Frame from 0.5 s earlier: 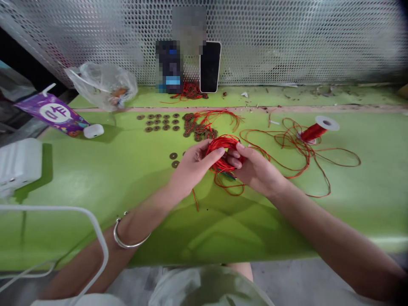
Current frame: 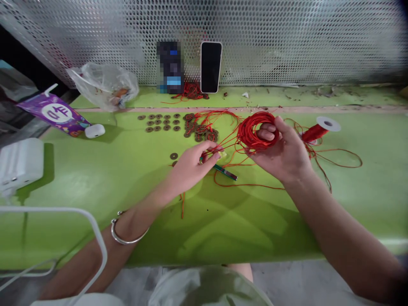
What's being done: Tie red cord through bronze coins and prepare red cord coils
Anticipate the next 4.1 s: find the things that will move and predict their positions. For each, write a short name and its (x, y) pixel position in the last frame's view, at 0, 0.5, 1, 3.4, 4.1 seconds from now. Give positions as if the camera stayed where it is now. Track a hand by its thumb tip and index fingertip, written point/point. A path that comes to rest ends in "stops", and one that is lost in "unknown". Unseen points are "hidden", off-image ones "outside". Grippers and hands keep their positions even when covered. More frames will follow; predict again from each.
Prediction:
coiled bundle of red cord: (257, 131) (260, 128) (260, 129) (255, 146) (255, 146)
loose length of red cord: (214, 151) (200, 139) (191, 124) hidden (226, 164)
left hand: (222, 155)/(221, 151) (206, 138)/(207, 141) (192, 124)/(197, 126) unknown
right hand: (271, 117)/(276, 130) (278, 114)/(281, 130) (280, 114)/(284, 130) (284, 120)/(286, 115) (245, 104)/(211, 111)

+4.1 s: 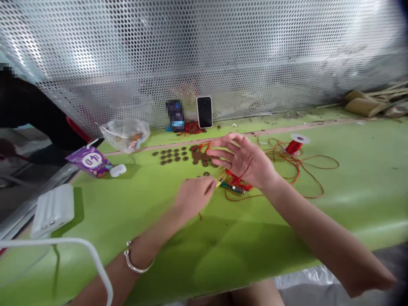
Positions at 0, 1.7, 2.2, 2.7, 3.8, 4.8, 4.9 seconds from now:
loose length of red cord: (236, 177) (213, 196) (201, 189) (204, 198) (204, 179) (198, 181) (195, 182)
right hand: (241, 138)/(222, 144) (191, 170)/(205, 205) (224, 144)/(229, 174) (188, 191)/(185, 218) (210, 151)/(198, 158) (199, 162)/(180, 169) (196, 166)/(180, 175)

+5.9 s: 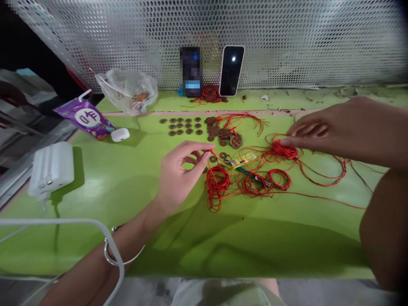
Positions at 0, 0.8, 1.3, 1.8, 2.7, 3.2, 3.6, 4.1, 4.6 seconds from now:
loose length of red cord: (217, 166) (217, 167) (217, 169) (216, 165) (210, 155) (211, 144) (213, 136) (209, 137) (208, 145)
left hand: (210, 156)/(216, 148) (216, 159)/(215, 156) (215, 161)/(216, 160) (205, 150)/(206, 149) (155, 120)/(155, 134) (149, 120)/(143, 124) (119, 112)/(124, 116) (111, 110)/(114, 97) (89, 109)/(71, 104)
right hand: (282, 146)/(289, 142) (220, 156)/(217, 156) (223, 158)/(219, 158) (224, 154)/(221, 158) (230, 152)/(226, 155) (232, 144)/(234, 146) (237, 130)/(241, 137) (237, 136)/(239, 142) (253, 125)/(255, 126)

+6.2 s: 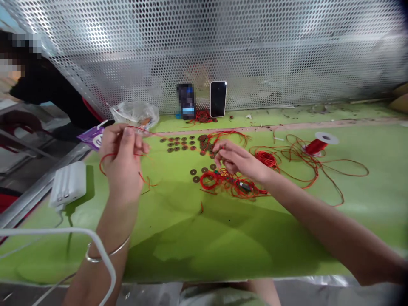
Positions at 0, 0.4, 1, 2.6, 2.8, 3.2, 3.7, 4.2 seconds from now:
loose length of red cord: (178, 143) (204, 179) (231, 194) (231, 172) (229, 177) (227, 181) (229, 180) (233, 179)
left hand: (143, 131)/(141, 134) (203, 179)/(197, 187) unknown

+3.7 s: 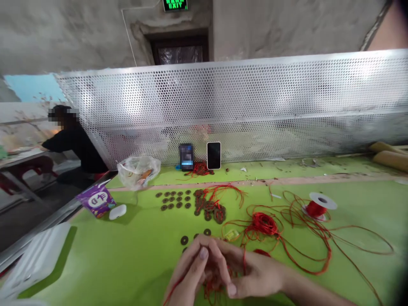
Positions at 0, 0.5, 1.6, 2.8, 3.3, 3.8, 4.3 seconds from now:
loose length of red cord: (223, 272) (227, 272) (234, 254) (247, 272) (238, 276) (244, 262) (253, 264)
left hand: (210, 250)/(218, 267) (204, 225)/(207, 230) (228, 253)/(227, 276) (244, 281)/(244, 305) (228, 255)/(229, 264) (230, 273)/(241, 266) (240, 278)/(249, 283)
right hand: outside/(204, 270) outside (267, 188)/(270, 207) (249, 207)/(244, 229) (227, 235)/outside (231, 222)/(228, 248) (260, 198)/(258, 222)

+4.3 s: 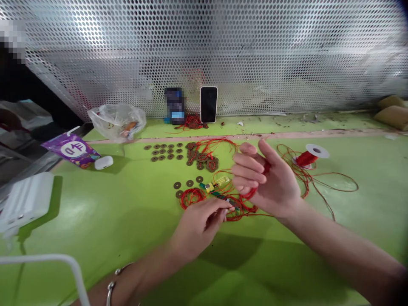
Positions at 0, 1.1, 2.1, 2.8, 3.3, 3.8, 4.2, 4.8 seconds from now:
loose length of red cord: (239, 201) (235, 198) (238, 208) (250, 224) (218, 214) (211, 210) (209, 205) (210, 200)
left hand: (224, 211)/(232, 214) (222, 209)/(228, 213) (227, 217)/(232, 224) (232, 227)/(228, 232) (213, 198)/(209, 213) (216, 205)/(222, 204) (215, 203)/(218, 196) (203, 198)/(213, 197)
right hand: (257, 143)/(251, 165) (238, 154)/(230, 180) (317, 109)/(306, 148) (361, 118)/(343, 186) (222, 198)/(229, 263) (217, 181)/(222, 207) (223, 173)/(229, 192) (218, 175)/(232, 200)

